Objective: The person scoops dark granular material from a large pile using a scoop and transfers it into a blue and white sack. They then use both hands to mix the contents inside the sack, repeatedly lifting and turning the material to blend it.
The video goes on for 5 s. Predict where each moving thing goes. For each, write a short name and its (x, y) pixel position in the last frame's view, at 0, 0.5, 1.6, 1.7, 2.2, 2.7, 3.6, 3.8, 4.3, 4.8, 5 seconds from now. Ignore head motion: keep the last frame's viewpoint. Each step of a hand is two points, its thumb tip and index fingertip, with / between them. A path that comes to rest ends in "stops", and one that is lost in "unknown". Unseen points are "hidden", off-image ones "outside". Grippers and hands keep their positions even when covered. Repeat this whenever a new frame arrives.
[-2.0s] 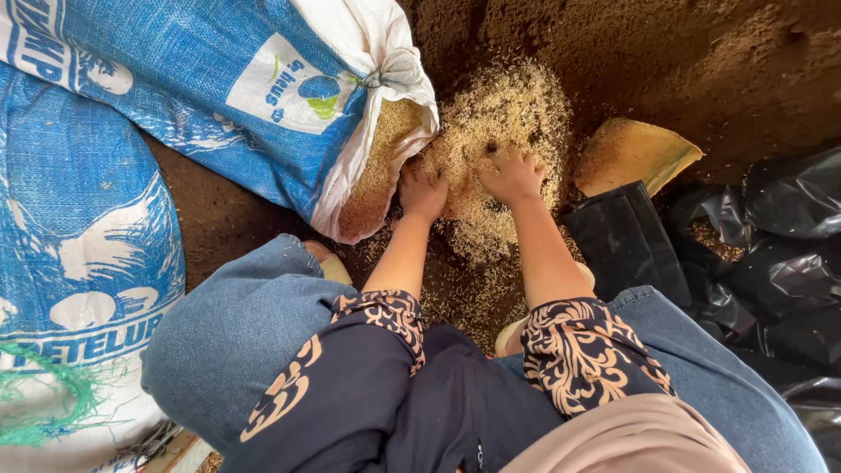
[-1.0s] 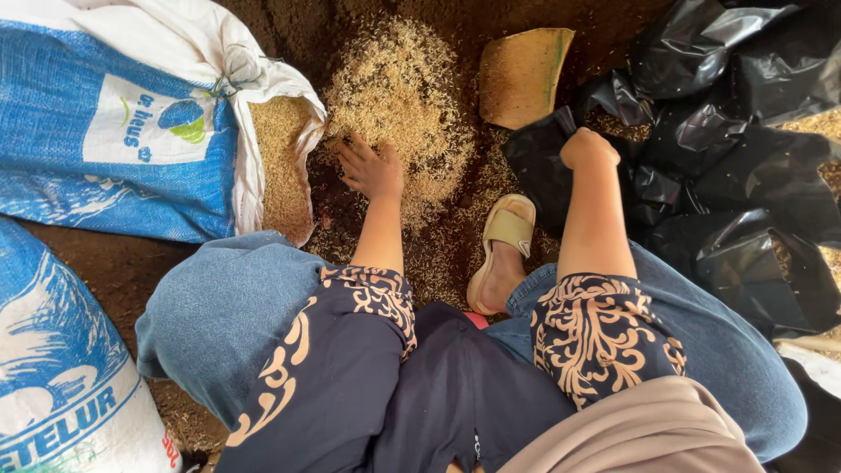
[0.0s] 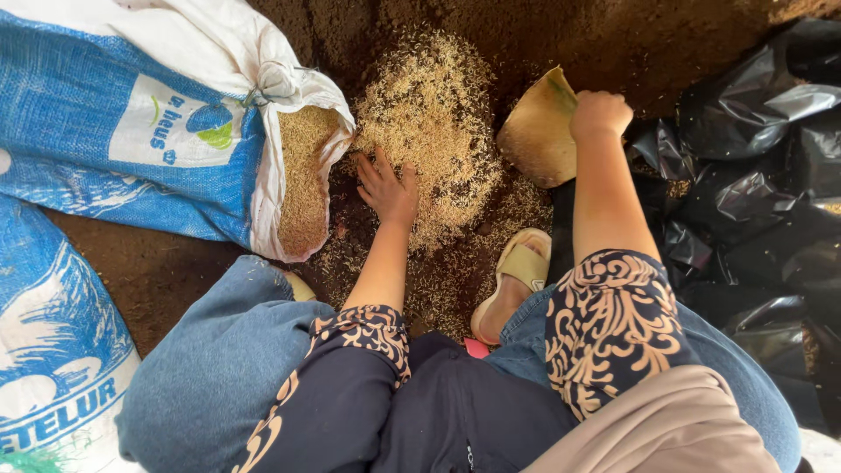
tan curved scoop: (541, 129) (598, 111) stops
left hand: (408, 162)/(375, 146) (385, 187)/(352, 167) (308, 169)/(310, 165) (323, 160)/(323, 149) (321, 197)/(289, 211) (331, 196)/(306, 196) (305, 196)/(274, 217) (304, 191)/(275, 200) (357, 190)/(332, 175) (353, 202)/(326, 218) (355, 203)/(330, 228)
right hand: (587, 111)/(592, 103) (621, 104)/(654, 48) (304, 152)/(311, 138) (324, 134)/(331, 135) (332, 150)/(333, 145) (330, 208)/(326, 196) (299, 185)/(283, 151) (287, 188)/(271, 140) (350, 187)/(330, 166) (377, 191)/(372, 161) (374, 202)/(356, 178)

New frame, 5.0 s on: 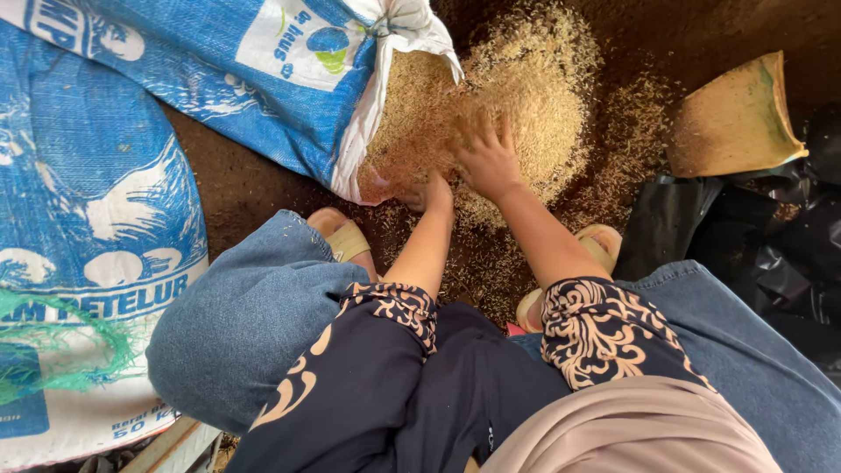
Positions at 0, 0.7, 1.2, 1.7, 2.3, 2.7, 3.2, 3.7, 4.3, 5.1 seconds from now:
heap of rice husks and soil: (519, 108) (526, 115) (529, 113) (536, 109) (532, 103) (542, 96) (531, 107) (537, 105) (544, 100) (540, 95)
left hand: (431, 167)/(398, 186) (447, 113)/(446, 150) (460, 101)/(452, 133) (477, 99)/(465, 106) (478, 102)/(449, 115) (536, 94)/(501, 96) (477, 137)/(439, 140) (522, 136)/(483, 127) (545, 80)/(521, 102) (543, 94)/(538, 105)
right hand: (458, 167)/(446, 139) (586, 124)/(603, 132) (593, 98)/(572, 109) (587, 60)/(590, 78) (582, 104)/(583, 120) (570, 80)/(607, 94) (575, 136)/(593, 154) (549, 119)/(585, 142) (575, 84)/(594, 90) (570, 85)/(577, 98)

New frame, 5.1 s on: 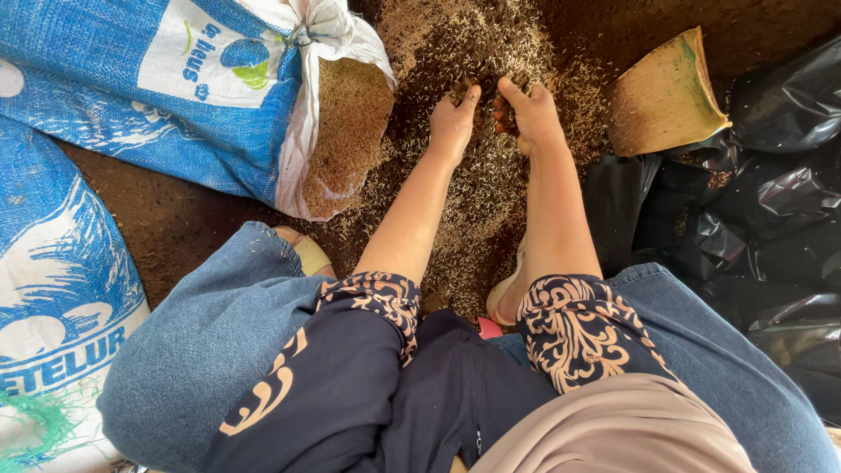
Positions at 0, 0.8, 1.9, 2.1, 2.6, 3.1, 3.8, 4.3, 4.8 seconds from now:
left hand: (478, 91)/(476, 101) (470, 78)/(479, 104) (473, 85)/(478, 114) (420, 77)/(434, 108) (348, 146)/(303, 139) (329, 150)/(303, 154) (396, 126)/(384, 107) (330, 180)/(305, 166) (344, 168)/(335, 168)
right hand: (503, 80)/(512, 91) (486, 86)/(488, 86) (477, 102)/(470, 88) (455, 158)/(452, 157) (378, 160)/(374, 155) (320, 120)/(327, 73) (401, 82)/(401, 95) (340, 165)/(333, 154) (386, 108)/(387, 105)

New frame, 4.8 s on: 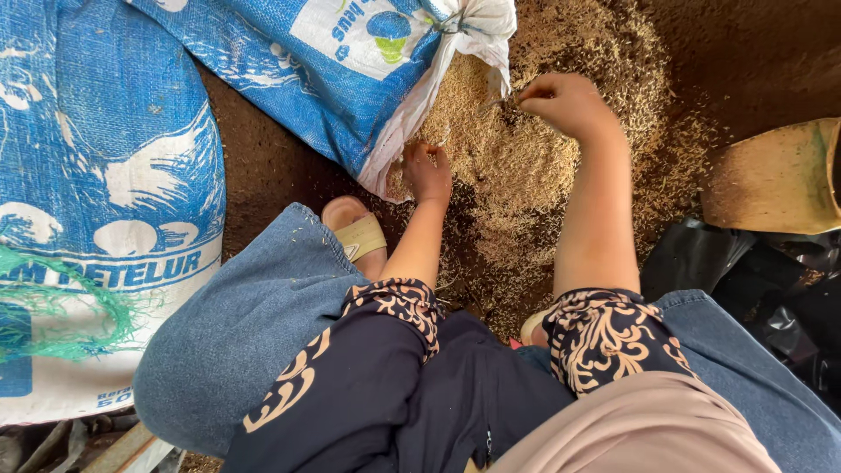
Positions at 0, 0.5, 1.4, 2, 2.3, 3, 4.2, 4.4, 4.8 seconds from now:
heap of rice husks and soil: (572, 118) (572, 118) (572, 118) (569, 127) (561, 131) (562, 124) (576, 120) (581, 116) (586, 119)
left hand: (442, 152)/(433, 149) (437, 134)/(425, 130) (434, 143)/(405, 128) (511, 177)/(501, 141) (491, 163)/(478, 138) (509, 147)/(474, 137) (563, 153)/(538, 152) (578, 144)/(556, 127) (572, 144)/(543, 117)
right hand: (521, 108)/(521, 104) (484, 241)/(482, 234) (438, 133)/(440, 108) (513, 171)/(517, 154) (573, 130)/(586, 117) (614, 164)/(618, 176) (583, 163)/(603, 183) (585, 153)/(608, 154) (628, 138)/(645, 150)

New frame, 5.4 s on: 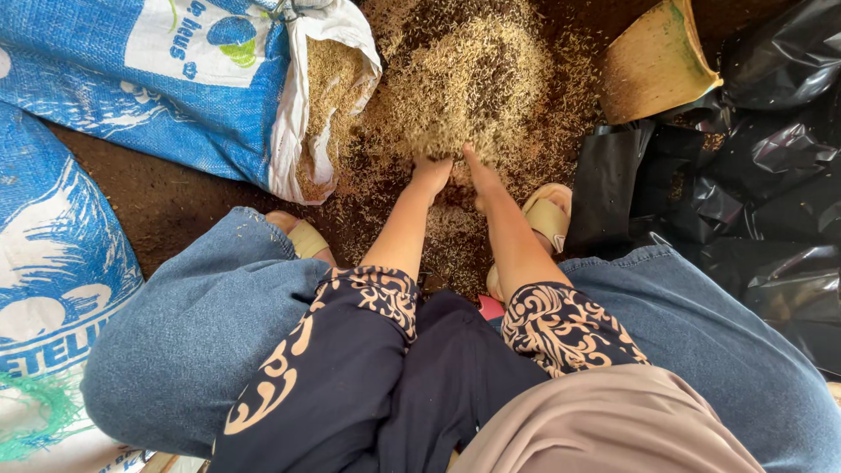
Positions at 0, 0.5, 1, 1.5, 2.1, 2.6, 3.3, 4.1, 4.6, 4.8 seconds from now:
heap of rice husks and soil: (463, 89) (466, 83) (456, 97) (468, 76) (455, 89) (462, 67) (463, 72) (461, 59) (463, 52) (462, 52)
left hand: (449, 162)/(416, 153) (441, 117)/(416, 96) (450, 185)/(443, 194) (439, 97)/(414, 71) (397, 125)/(364, 116) (403, 110)/(367, 112) (436, 88)/(410, 101) (412, 86)/(374, 90) (420, 67)/(405, 83) (436, 55)/(422, 72)
right hand: (466, 147)/(489, 160) (491, 116)/(509, 114) (443, 180)/(442, 193) (508, 110)/(525, 109) (504, 75)/(508, 73) (533, 81)/(546, 94) (546, 47)/(510, 46) (533, 31)/(552, 33) (520, 20)/(521, 33) (515, 12)/(523, 22)

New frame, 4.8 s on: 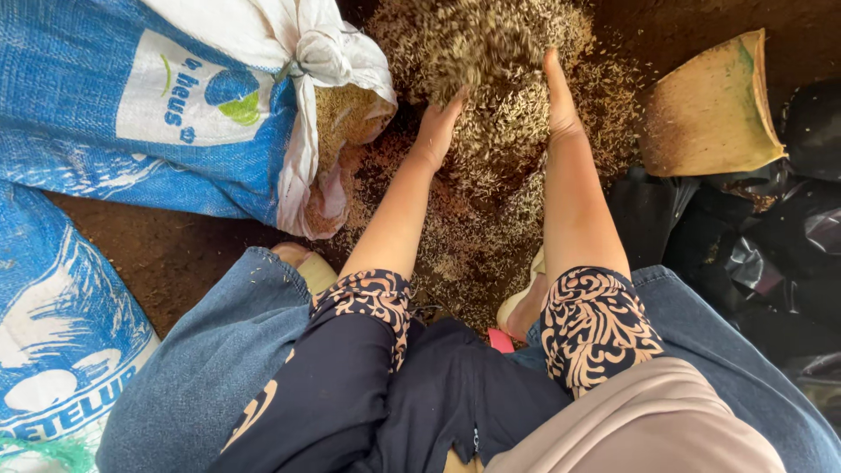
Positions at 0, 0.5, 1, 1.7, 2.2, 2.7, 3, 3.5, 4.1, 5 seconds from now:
heap of rice husks and soil: (489, 85) (492, 99) (488, 122) (471, 98) (471, 114) (492, 100) (492, 100) (492, 100) (480, 105) (477, 113)
left hand: (461, 91)/(445, 102) (491, 123)/(482, 117) (458, 148)/(444, 125) (431, 121)/(402, 120) (414, 131)/(387, 124) (347, 162)/(324, 161) (341, 156)/(321, 160) (333, 144)/(330, 135) (458, 141)/(448, 125) (410, 132)/(378, 122)
right hand: (549, 54)/(555, 56) (511, 112)/(529, 88) (472, 256)/(445, 246) (511, 107)/(528, 86) (467, 97)/(454, 86) (328, 121)/(329, 104) (334, 111)/(336, 100) (327, 112)/(323, 117) (504, 82)/(499, 75) (565, 103)/(576, 94)

